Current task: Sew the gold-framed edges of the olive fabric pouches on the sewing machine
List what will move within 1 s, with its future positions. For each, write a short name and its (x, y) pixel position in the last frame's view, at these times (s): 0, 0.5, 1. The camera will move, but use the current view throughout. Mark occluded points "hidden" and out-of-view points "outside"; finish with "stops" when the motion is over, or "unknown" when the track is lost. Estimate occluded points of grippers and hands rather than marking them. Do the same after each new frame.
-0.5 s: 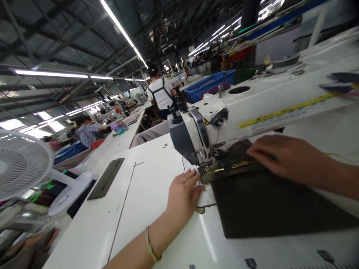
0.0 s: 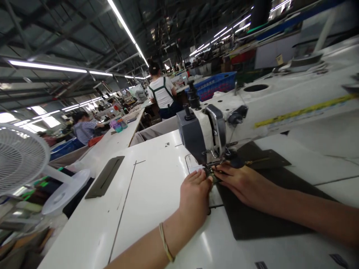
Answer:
olive fabric pouch with gold frame: (268, 197) (268, 197) (261, 192)

